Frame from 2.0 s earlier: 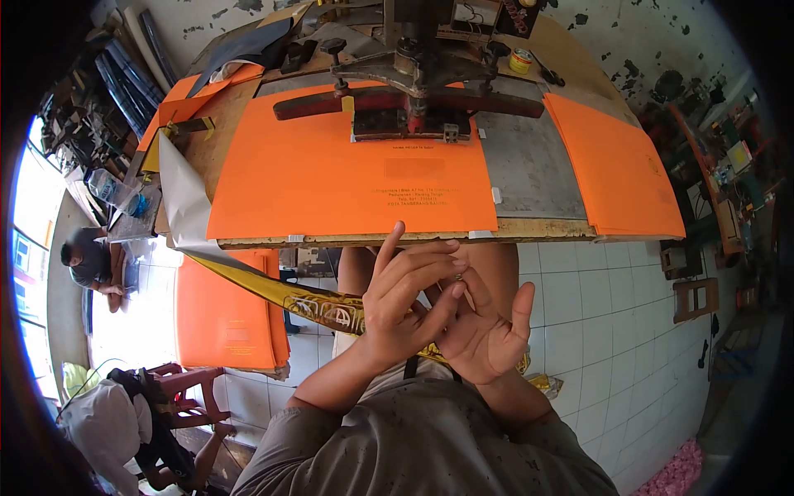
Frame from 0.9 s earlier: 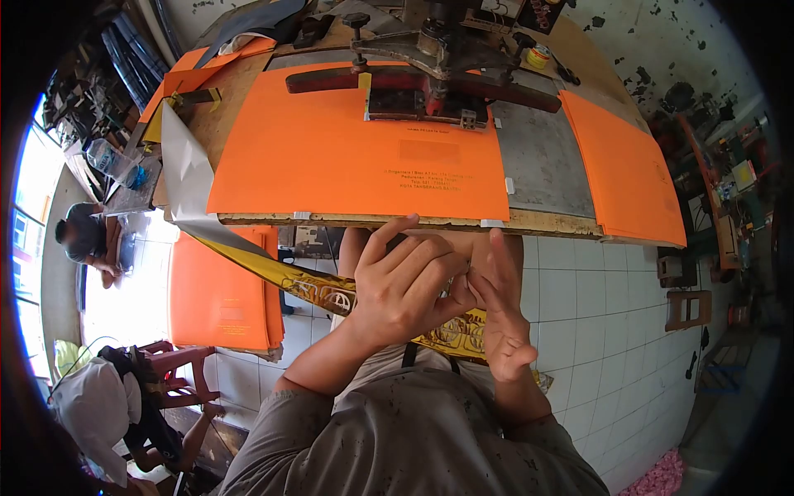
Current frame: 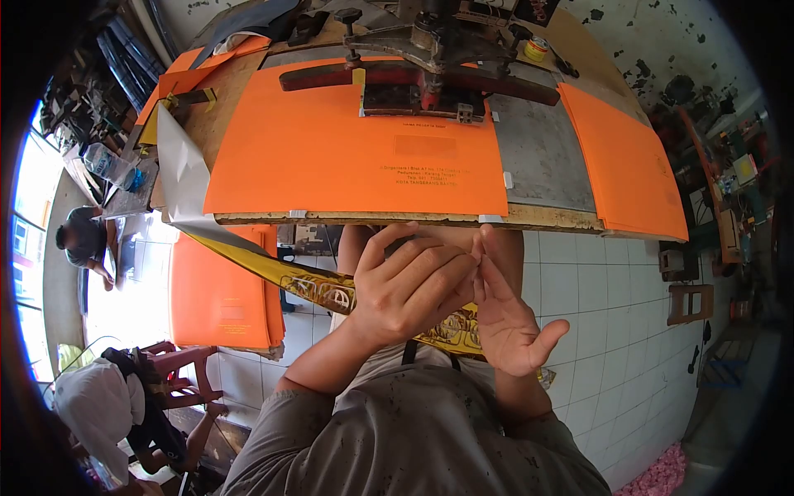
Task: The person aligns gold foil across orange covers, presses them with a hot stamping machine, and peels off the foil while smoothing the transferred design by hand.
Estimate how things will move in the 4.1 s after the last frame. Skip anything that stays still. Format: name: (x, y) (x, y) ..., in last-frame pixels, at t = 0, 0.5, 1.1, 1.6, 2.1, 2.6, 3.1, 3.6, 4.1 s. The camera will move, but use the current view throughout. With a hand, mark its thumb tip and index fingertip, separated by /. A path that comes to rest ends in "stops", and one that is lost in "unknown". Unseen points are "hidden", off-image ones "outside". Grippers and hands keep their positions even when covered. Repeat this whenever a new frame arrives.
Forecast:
gold foil strip: (304, 283) (304, 283) (321, 294) (288, 319) (376, 181) (405, 154) (399, 124) (344, 111) (337, 120)
left hand: (455, 261)/(465, 263) (428, 273)/(433, 269) (214, 260)/(202, 259) (153, 253)/(134, 240) (190, 154)/(198, 152) (237, 126)/(237, 112) (258, 115)/(257, 99) (266, 106)/(263, 93) unknown
right hand: (580, 326)/(479, 259) (512, 359)/(449, 271) (415, 317)/(421, 299) (449, 358)/(454, 342) (591, 239)/(593, 246) (614, 198)/(618, 205) (599, 133)/(606, 137) (589, 116)/(596, 121) (588, 115)/(594, 118)

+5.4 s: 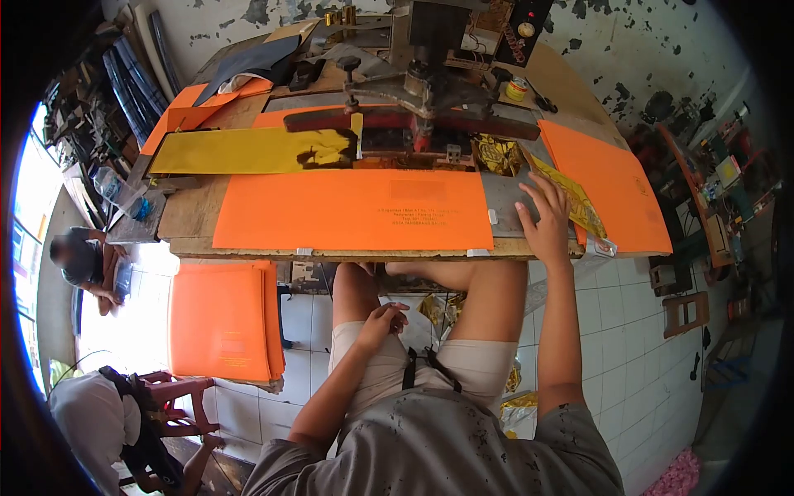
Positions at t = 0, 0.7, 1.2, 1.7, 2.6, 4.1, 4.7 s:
gold foil strip: (325, 149) (354, 156) (369, 165) (367, 217) (356, 237) (380, 235) (387, 190)
left hand: (396, 305)/(407, 310) (397, 306)/(407, 310) (412, 312)/(419, 310) (463, 302)/(458, 262) (465, 328)/(468, 288) (424, 354)/(438, 323) (277, 173)/(274, 156)
right hand: (520, 205)/(524, 187) (487, 188)/(491, 168) (500, 213)/(502, 192) (501, 323)/(499, 293) (520, 295)/(530, 256) (547, 260)/(551, 266) (558, 202)/(566, 207)

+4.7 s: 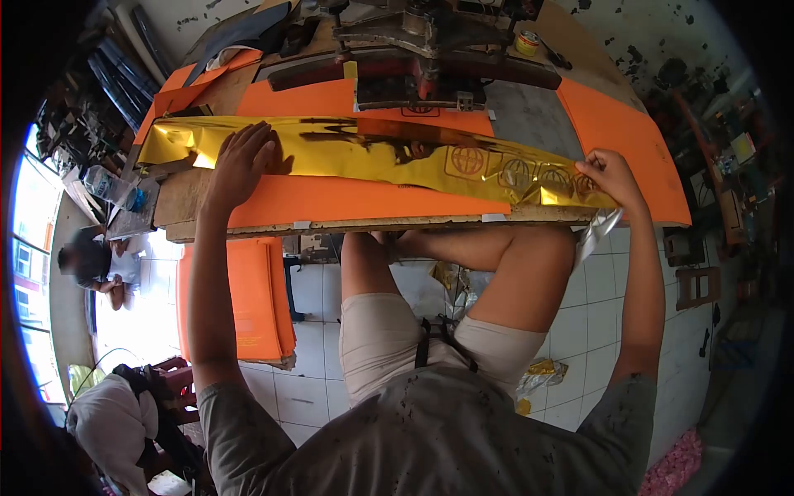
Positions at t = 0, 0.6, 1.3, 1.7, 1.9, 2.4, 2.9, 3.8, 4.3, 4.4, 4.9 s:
gold foil strip: (391, 153) (379, 125) (337, 118) (327, 110) (327, 110) (327, 110) (366, 120) (368, 191) (346, 207) (345, 208) (298, 356)
left hand: (268, 143)/(264, 126) (278, 122)/(272, 105) (278, 122)/(270, 104) (249, 147)/(248, 126) (292, 228)/(315, 219) (407, 299)/(420, 298) (403, 305)/(416, 304) (460, 270)/(465, 230) (453, 288)/(467, 262) (451, 290)/(466, 267) (262, 399)/(279, 336)
right hand: (578, 165)/(587, 169) (553, 103)/(564, 108) (550, 98)/(558, 102) (601, 79)/(595, 80) (543, 151)/(547, 138) (496, 152)/(501, 130) (499, 157)/(505, 134) (501, 323)/(509, 274) (475, 340)/(480, 304) (483, 330)/(496, 286) (445, 366)/(429, 305)

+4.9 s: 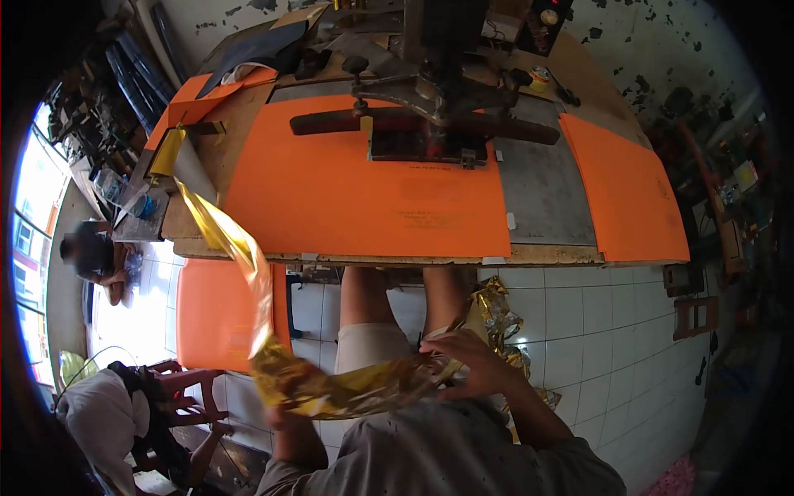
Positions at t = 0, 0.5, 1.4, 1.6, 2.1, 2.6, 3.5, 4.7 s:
gold foil strip: (298, 378) (324, 353) (192, 206) stops
orange printed cover: (366, 192) (366, 192) (357, 193) (358, 192) (357, 197) (363, 247) (360, 229) (365, 226)
left hand: (263, 418)/(283, 362) (194, 342)/(204, 334) (256, 225)/(235, 208) (248, 222)/(225, 207) (222, 213)/(214, 192) (220, 304)/(209, 289) (400, 257)/(388, 216) (420, 253)/(409, 209)
right hand: (437, 398)/(425, 341) (522, 303)/(537, 275) (486, 221)/(508, 198) (483, 218)/(503, 198) (494, 216)/(502, 197) (489, 312)/(492, 293) stops

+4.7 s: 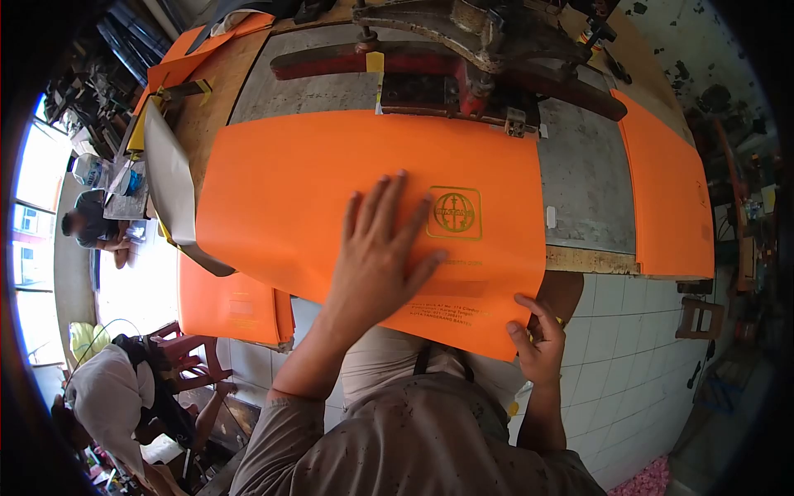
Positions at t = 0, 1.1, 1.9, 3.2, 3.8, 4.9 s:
orange printed cover: (370, 217) (378, 217) (375, 221) (377, 225) (376, 225) (356, 248)
left hand: (438, 254)/(428, 196) (474, 285)/(459, 202) (459, 301)/(469, 231) (390, 286)/(370, 230) (389, 286)/(369, 229) unknown
right hand: (510, 323)/(517, 298) (510, 324)/(515, 300) (510, 324)/(515, 301) (483, 331)/(492, 302) (483, 327)/(491, 300) (489, 330)/(501, 298)

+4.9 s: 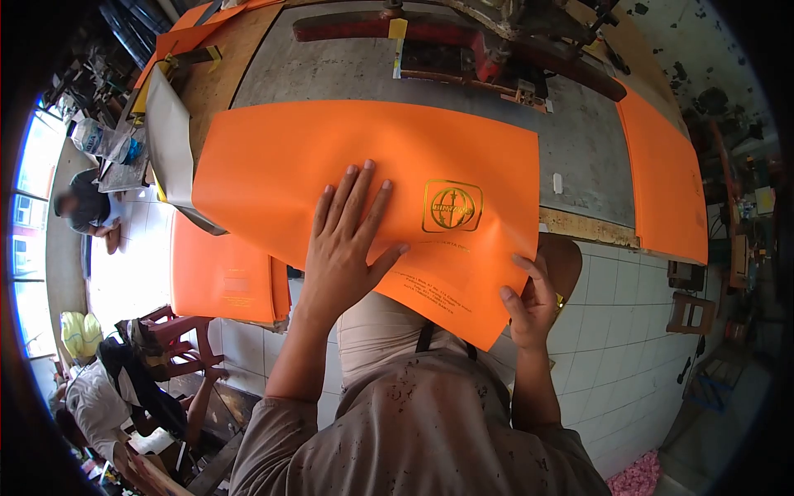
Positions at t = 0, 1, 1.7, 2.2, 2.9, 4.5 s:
orange printed cover: (370, 205) (370, 203) (372, 200) (374, 200) (383, 196) (383, 200)

